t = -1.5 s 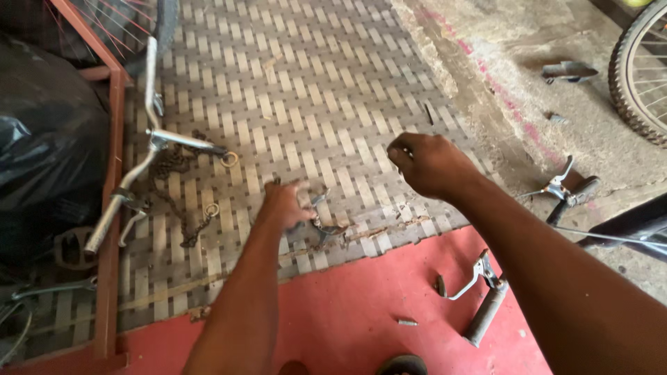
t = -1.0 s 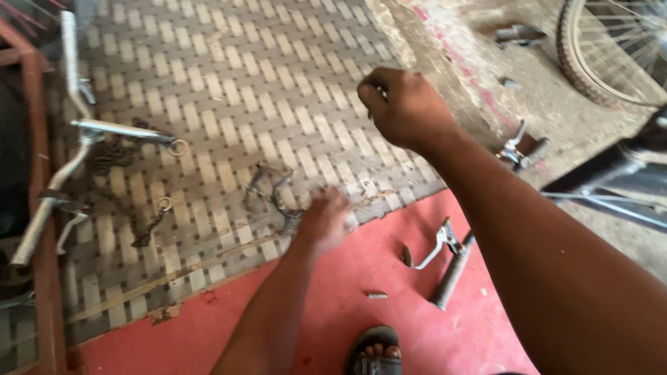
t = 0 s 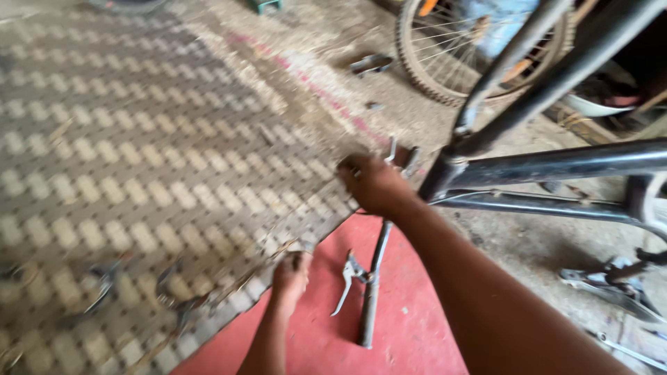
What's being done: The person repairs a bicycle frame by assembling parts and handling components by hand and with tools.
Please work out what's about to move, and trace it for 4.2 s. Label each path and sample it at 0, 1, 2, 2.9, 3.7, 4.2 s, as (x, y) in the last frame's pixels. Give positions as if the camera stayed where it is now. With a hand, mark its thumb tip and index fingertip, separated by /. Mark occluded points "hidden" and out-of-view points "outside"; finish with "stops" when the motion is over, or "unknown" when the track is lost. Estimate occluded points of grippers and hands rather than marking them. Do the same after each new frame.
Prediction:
small dark brake pad: (296, 261) (398, 232) (422, 253) (416, 265) (582, 300) (559, 289)
left hand: (306, 256)/(309, 262) (393, 250)/(383, 256) (406, 250)/(399, 264) (409, 281)/(406, 281) (557, 298)/(550, 305) (525, 278)/(526, 282)
right hand: (343, 175)/(346, 170) (459, 204)/(457, 200) (470, 253)/(476, 252) (473, 232)/(473, 231) (565, 325)/(569, 326) (534, 260)/(532, 257)

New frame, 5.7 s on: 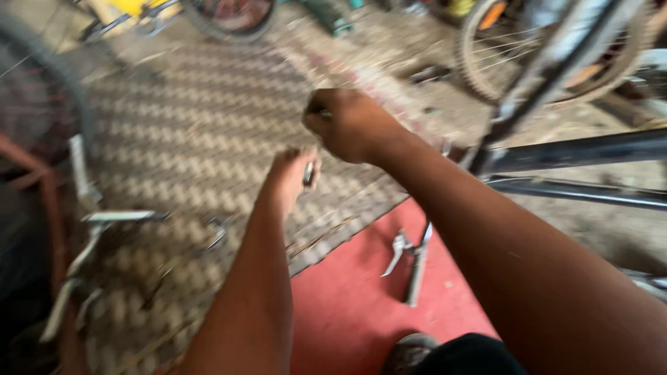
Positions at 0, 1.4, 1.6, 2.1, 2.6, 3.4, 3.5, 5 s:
left hand: (314, 151)/(315, 164) (460, 114)/(456, 100) (582, 121)/(564, 122) (501, 188)/(493, 186) (465, 185)/(450, 191) (447, 184)/(443, 185) (449, 184)/(443, 184) (553, 184)/(555, 177)
right hand: (312, 121)/(317, 117) (444, 57)/(434, 30) outside outside outside outside outside outside

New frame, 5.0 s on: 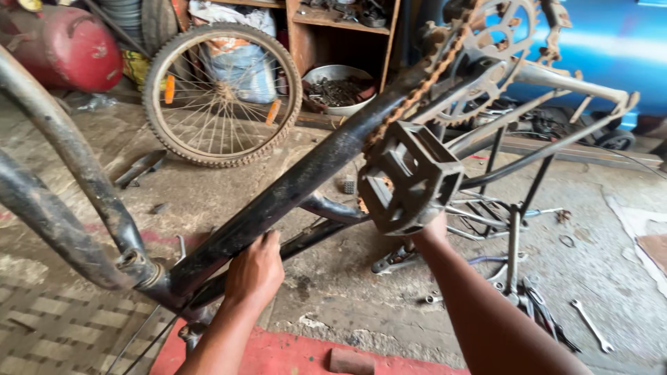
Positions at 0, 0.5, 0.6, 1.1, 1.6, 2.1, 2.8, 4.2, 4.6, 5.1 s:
black brake cable: (156, 339) (156, 339) (156, 339) (156, 339) (156, 339) (156, 339) (156, 339) (173, 313) (173, 318) (162, 321)
left hand: (275, 247)/(276, 235) (275, 248)/(284, 234) (271, 247)/(281, 231) (321, 215)/(311, 218) (316, 216)/(310, 217) (314, 239)/(306, 216) (308, 228)/(305, 216) (325, 211)/(315, 211) (319, 212)/(313, 209) (319, 216)/(308, 207)
right hand: (395, 197)/(397, 196) (403, 204)/(407, 199) (402, 206)/(405, 202) (408, 203)/(407, 206) (401, 186)/(402, 173) (427, 176)/(414, 142) (386, 214)/(395, 174) (420, 210)/(422, 198) (432, 209)/(430, 209) (398, 207)/(402, 200)

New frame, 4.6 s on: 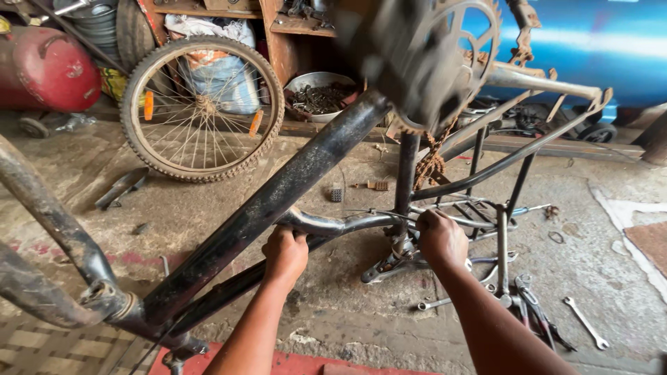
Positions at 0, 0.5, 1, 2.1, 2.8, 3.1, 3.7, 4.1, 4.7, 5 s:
black brake cable: (154, 349) (137, 358) outside outside outside outside outside outside (128, 356) outside
left hand: (303, 230)/(297, 227) (301, 235)/(290, 225) (266, 273)/(259, 251) (260, 273)/(259, 258) (249, 275)/(250, 268) (239, 286)/(246, 269) (229, 293)/(234, 278) (148, 341)/(151, 344) outside/(119, 361) outside
right hand: (421, 220)/(419, 221) (385, 220)/(389, 214) (353, 201)/(352, 202) (383, 184)/(381, 179) (442, 154)/(446, 136) (400, 208)/(408, 210) (398, 166)/(396, 170) (388, 195)/(394, 200) (240, 268)/(239, 269) (251, 262)/(256, 261)

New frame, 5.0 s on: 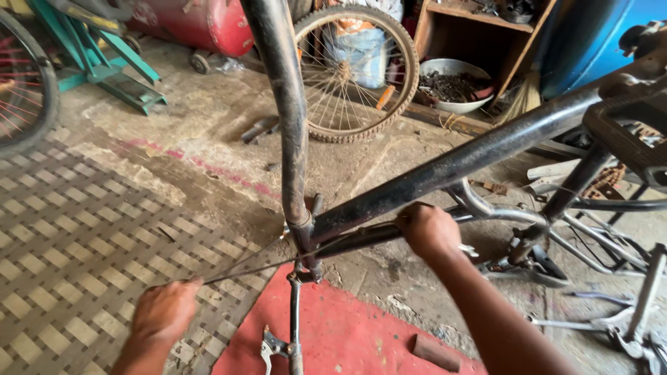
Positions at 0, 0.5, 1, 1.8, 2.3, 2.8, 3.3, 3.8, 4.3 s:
black bicycle frame: (443, 172) (443, 172) (443, 172) (443, 172) (443, 172) (453, 178) (472, 184) (532, 193) (627, 188)
black brake cable: (235, 275) (260, 268) (239, 282) (188, 372) (131, 289) outside stops
left hand: (197, 287)/(199, 291) (243, 277)/(253, 270) (291, 262)/(293, 261) (8, 276)/(5, 264) (257, 128)/(259, 140) (366, 120)/(342, 155) (428, 148)/(387, 180) (565, 174)/(522, 176) (666, 135)/(629, 175)
right hand: (398, 220)/(399, 222) (390, 221)/(393, 230) (388, 224)/(384, 227) (382, 247)/(383, 233) (435, 205)/(436, 175) (598, 206)/(607, 164) (581, 161)/(595, 191) outside/(653, 167) outside

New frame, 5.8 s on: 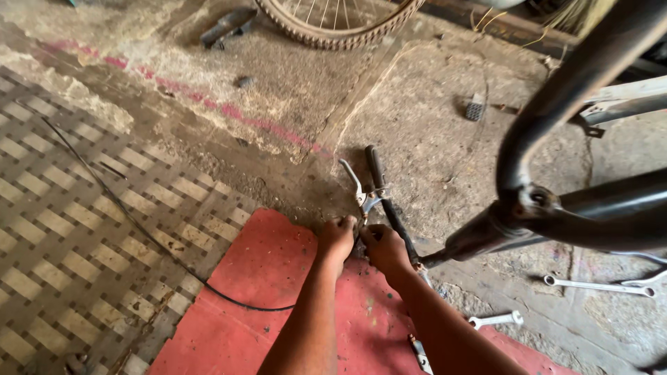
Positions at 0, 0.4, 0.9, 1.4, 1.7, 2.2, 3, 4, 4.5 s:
black brake cable: (198, 279) (188, 301) (184, 296) (186, 296) (184, 293) (181, 297) (184, 296) (188, 289) (181, 316)
left hand: (352, 218)/(354, 230) (352, 214)/(357, 224) (361, 216)/(357, 221) (357, 210)/(355, 223) (362, 215)/(355, 225) (362, 216)/(356, 225) (361, 218)/(363, 222) stops
right hand: (363, 231)/(365, 235) (357, 243)/(364, 235) (366, 221)/(368, 220) (362, 221)/(367, 222) (363, 220)/(366, 222) (361, 222)/(365, 224) (365, 221)/(368, 223) (375, 238)/(379, 221) (368, 240)/(376, 224)

